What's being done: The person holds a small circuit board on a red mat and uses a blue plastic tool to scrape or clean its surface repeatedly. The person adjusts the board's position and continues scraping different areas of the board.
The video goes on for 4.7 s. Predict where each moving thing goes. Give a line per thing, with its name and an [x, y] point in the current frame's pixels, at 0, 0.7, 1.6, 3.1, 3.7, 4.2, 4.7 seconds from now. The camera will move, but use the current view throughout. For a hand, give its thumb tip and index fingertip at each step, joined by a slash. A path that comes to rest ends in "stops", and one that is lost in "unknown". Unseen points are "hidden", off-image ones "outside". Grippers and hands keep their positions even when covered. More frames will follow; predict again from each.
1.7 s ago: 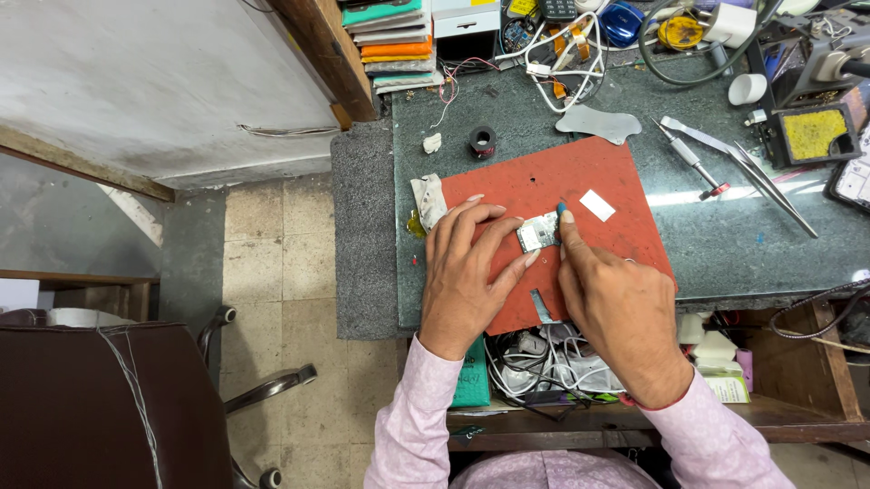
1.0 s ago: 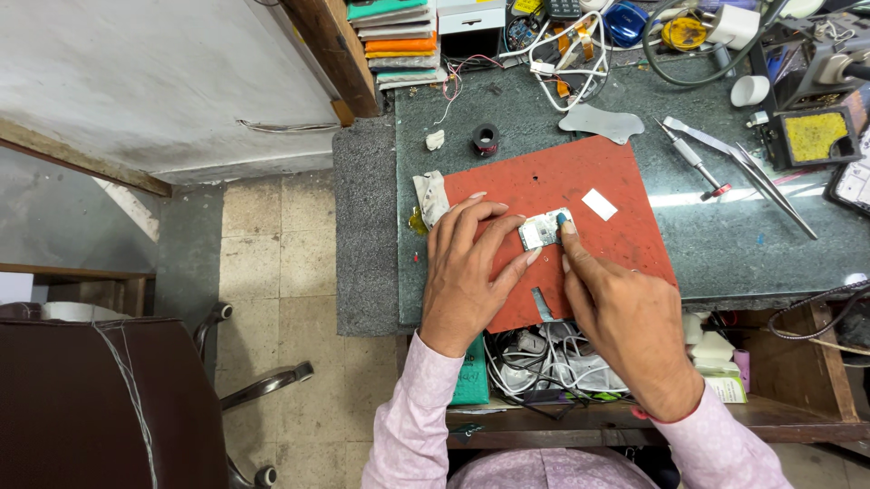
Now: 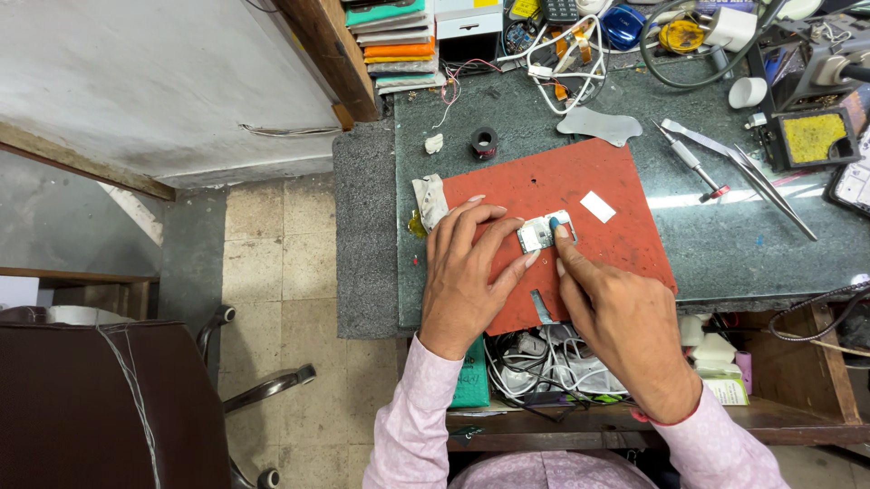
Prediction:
blue plastic tool: [555, 225] [547, 218] [549, 228] [538, 226] stops
right hand: [563, 275]/[558, 231] [554, 269]/[550, 224] [557, 277]/[552, 236] [547, 277]/[541, 232] stops

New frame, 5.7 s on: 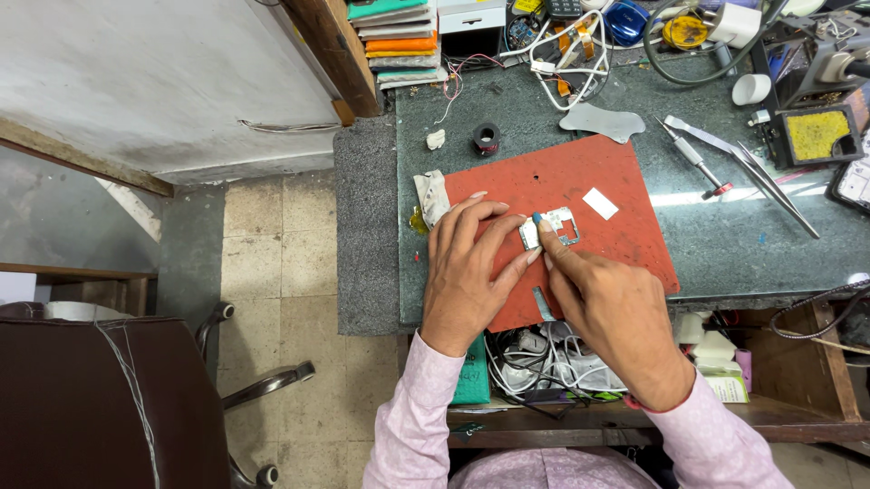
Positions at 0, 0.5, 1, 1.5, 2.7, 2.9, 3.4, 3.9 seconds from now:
right hand: [550, 271]/[540, 228] [550, 270]/[539, 230] [551, 271]/[542, 233] [556, 284]/[544, 238] [558, 287]/[550, 241] [553, 278]/[544, 233] stops

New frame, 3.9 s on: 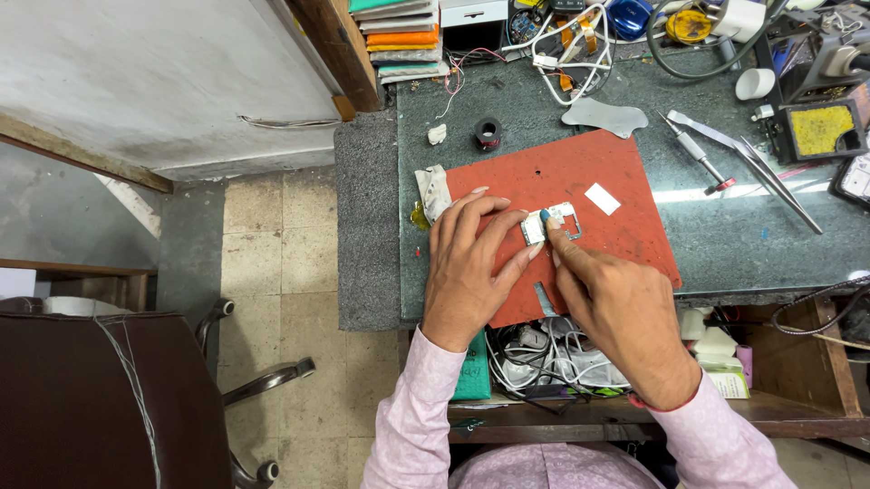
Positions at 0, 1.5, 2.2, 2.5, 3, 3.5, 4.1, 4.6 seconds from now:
blue plastic tool: [545, 217] [554, 217] [552, 211] [557, 219] [554, 224] [558, 233] [565, 239] [564, 230]
right hand: [557, 268]/[549, 227] [563, 268]/[557, 223] [562, 263]/[557, 219] [564, 270]/[559, 225] [565, 275]/[559, 229] [568, 288]/[562, 240] [578, 293]/[569, 243] [576, 283]/[568, 235]

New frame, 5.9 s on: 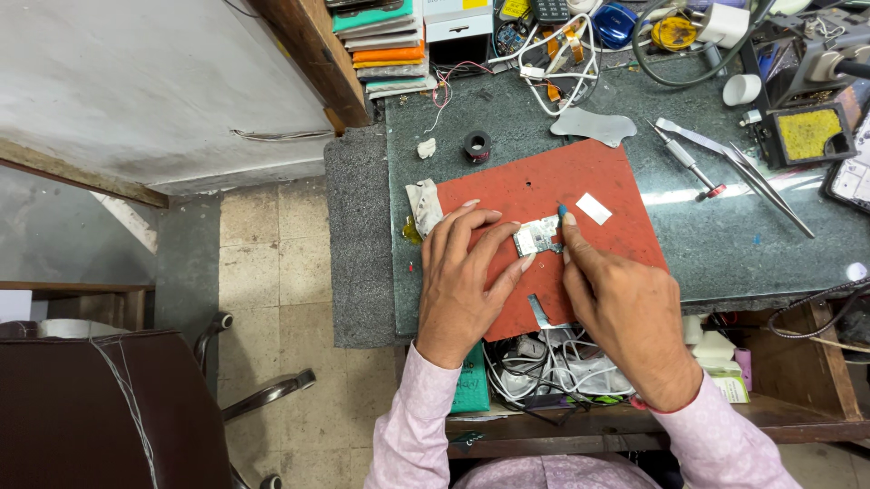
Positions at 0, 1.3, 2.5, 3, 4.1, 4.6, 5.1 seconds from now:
small circuit board with silver shield: [540, 235] [548, 258] [542, 253] stops
blue plastic tool: [561, 213] [557, 240] [555, 239] [552, 239] [555, 230] stops
left hand: [528, 265]/[513, 227] [547, 294]/[539, 233] [545, 287]/[530, 229] [542, 287]/[530, 226] stops
right hand: [567, 262]/[564, 217] [576, 267]/[568, 240] [571, 288]/[560, 242] [570, 289]/[560, 244] [571, 279]/[561, 234] stops

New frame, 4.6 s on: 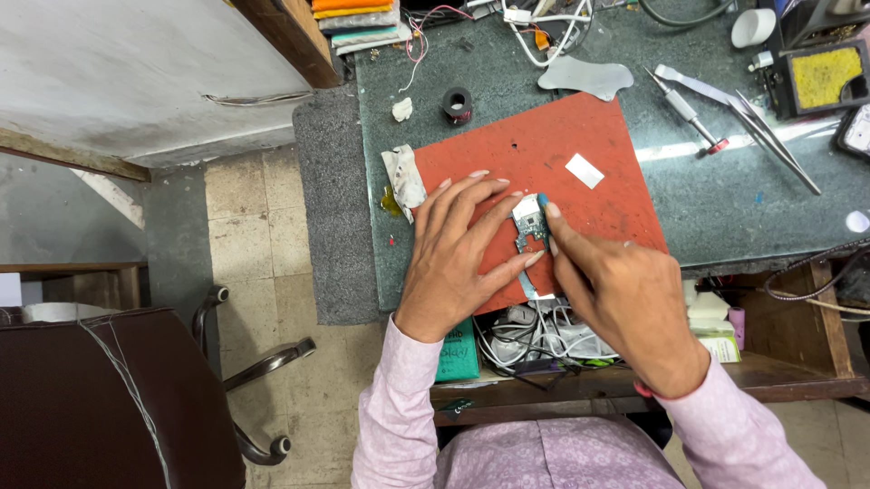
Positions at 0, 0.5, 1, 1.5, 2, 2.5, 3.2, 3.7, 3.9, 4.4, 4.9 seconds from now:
right hand: [560, 255]/[551, 210] [561, 257]/[547, 210] [560, 261]/[548, 215] [562, 267]/[548, 219] [561, 269]/[549, 218] [553, 255]/[541, 206] [547, 246]/[540, 195] [545, 245]/[535, 198] [550, 255]/[539, 209] stops

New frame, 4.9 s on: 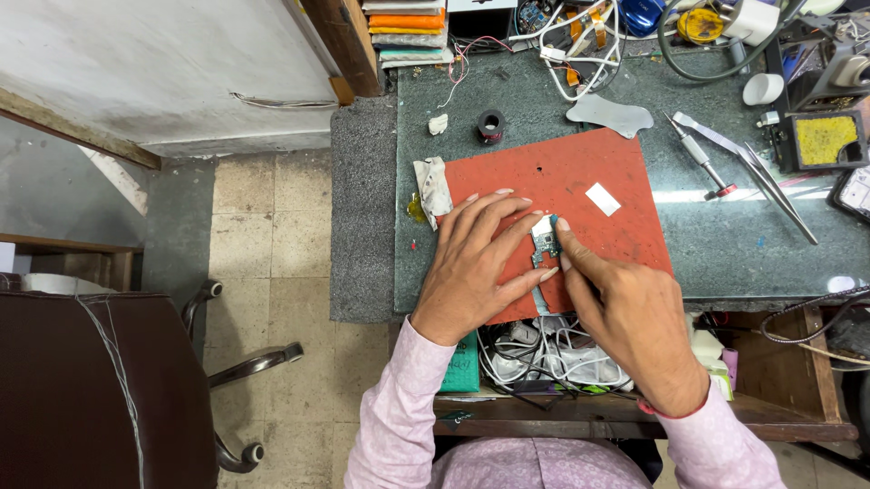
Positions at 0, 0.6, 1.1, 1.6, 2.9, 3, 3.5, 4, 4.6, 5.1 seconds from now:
right hand: [568, 270]/[560, 225] [567, 273]/[559, 228] [566, 269]/[558, 222] [565, 269]/[557, 223] [568, 288]/[560, 240] [569, 285]/[561, 238] [568, 288]/[560, 240] [569, 288]/[561, 243] [566, 274]/[558, 227] [563, 267]/[555, 222]

